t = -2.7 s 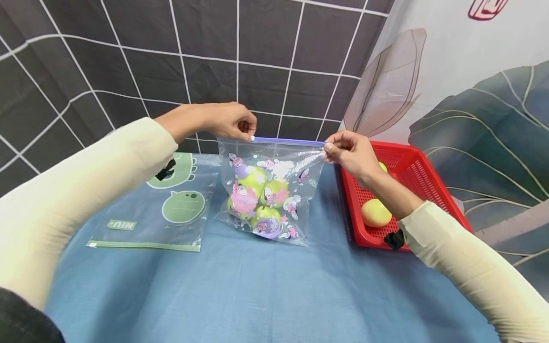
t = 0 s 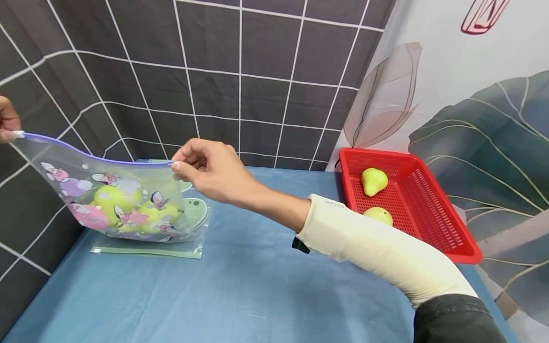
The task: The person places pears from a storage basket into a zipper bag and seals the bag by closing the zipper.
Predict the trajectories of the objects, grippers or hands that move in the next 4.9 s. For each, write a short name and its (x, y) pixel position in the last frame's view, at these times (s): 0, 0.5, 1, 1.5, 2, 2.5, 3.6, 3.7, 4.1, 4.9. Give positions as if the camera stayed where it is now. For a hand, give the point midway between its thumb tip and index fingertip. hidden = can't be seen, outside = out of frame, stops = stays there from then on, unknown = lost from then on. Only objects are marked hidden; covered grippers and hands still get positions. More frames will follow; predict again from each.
purple-zip cartoon bag of pears: hidden (116, 203) (148, 195) (141, 191) stops
green dinosaur zipper bag: (184, 217) (184, 217) (184, 217) (184, 217) (180, 232) (200, 208) (257, 213) stops

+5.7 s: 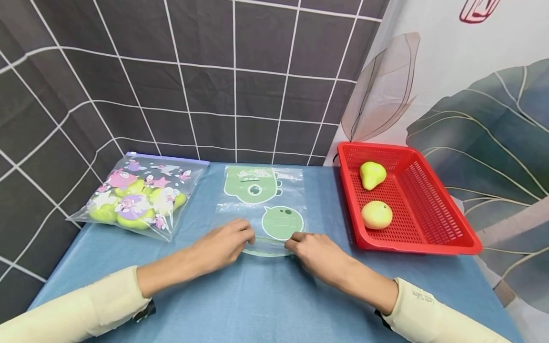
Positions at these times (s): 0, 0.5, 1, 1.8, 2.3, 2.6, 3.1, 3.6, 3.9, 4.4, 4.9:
green dinosaur zipper bag: (261, 211) (251, 210) (253, 211) (257, 213) (262, 201) (264, 191) (259, 193) stops
left hand: (251, 243) (259, 241) (266, 225) (279, 184) (269, 174) (243, 154) (261, 152) (270, 155) (270, 159) stops
right hand: (300, 251) (307, 225) (306, 218) (298, 188) (313, 180) (329, 172) (314, 175) (327, 174) (357, 181) (384, 195) (379, 218)

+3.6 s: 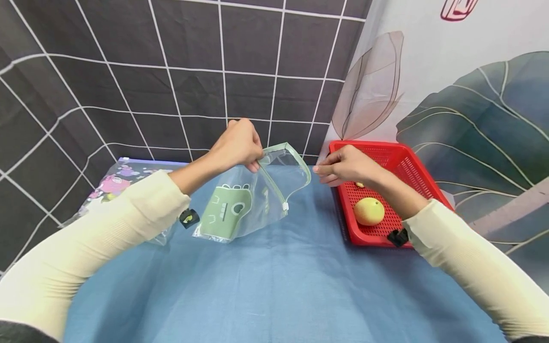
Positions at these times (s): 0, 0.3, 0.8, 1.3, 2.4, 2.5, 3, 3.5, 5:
green dinosaur zipper bag: (253, 193) (253, 195) (252, 194) (252, 194) (253, 196) (253, 197) (258, 207) (258, 205) (261, 181)
round yellow pear: (369, 212) (369, 212) (369, 212) (368, 212) (366, 170) (359, 168) (314, 180) (306, 200) (244, 184)
left hand: (261, 155) (261, 159) (260, 159) (263, 161) (268, 162) (272, 163) (287, 173) (285, 168) (272, 134)
right hand: (318, 172) (348, 178) (375, 192) (371, 214) (368, 168) (361, 164) (315, 177) (308, 199) (359, 163)

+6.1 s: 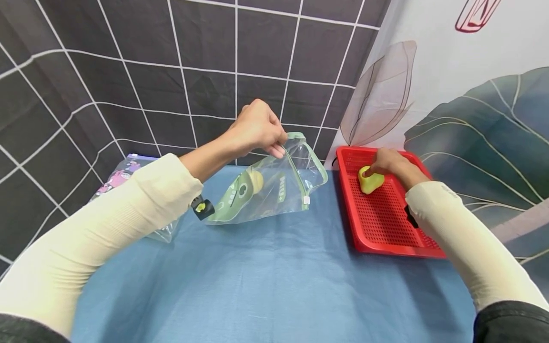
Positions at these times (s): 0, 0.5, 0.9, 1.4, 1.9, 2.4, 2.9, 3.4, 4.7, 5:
green pear: (371, 179) (371, 179) (368, 182) (367, 183) (378, 168) (369, 153) (331, 146) (303, 180) (257, 206) (260, 205)
left hand: (286, 141) (287, 143) (286, 147) (284, 147) (283, 146) (281, 146) (281, 143) (280, 141) (283, 127) (284, 120)
right hand: (373, 174) (372, 175) (372, 176) (371, 176) (385, 165) (369, 147) (330, 138) (309, 159) (302, 209) (304, 210)

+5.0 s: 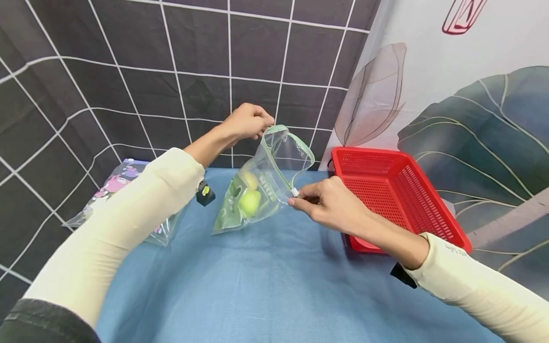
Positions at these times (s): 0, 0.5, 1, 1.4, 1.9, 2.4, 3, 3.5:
green dinosaur zipper bag: (263, 179) (264, 180) (271, 168) (269, 162) (265, 165) (263, 167) (257, 170) (258, 174)
round yellow pear: (249, 181) (247, 183) (243, 187) (238, 195) (238, 199) stops
green pear: (250, 202) (251, 203) (266, 197) (265, 198) (266, 201) (266, 200) (265, 202) (270, 204)
left hand: (278, 123) (286, 135) (248, 104) (231, 97) (214, 103) (211, 107) (288, 110) (304, 131)
right hand: (299, 210) (300, 205) (326, 169) (336, 149) (337, 137) (327, 130) (319, 131) (316, 136)

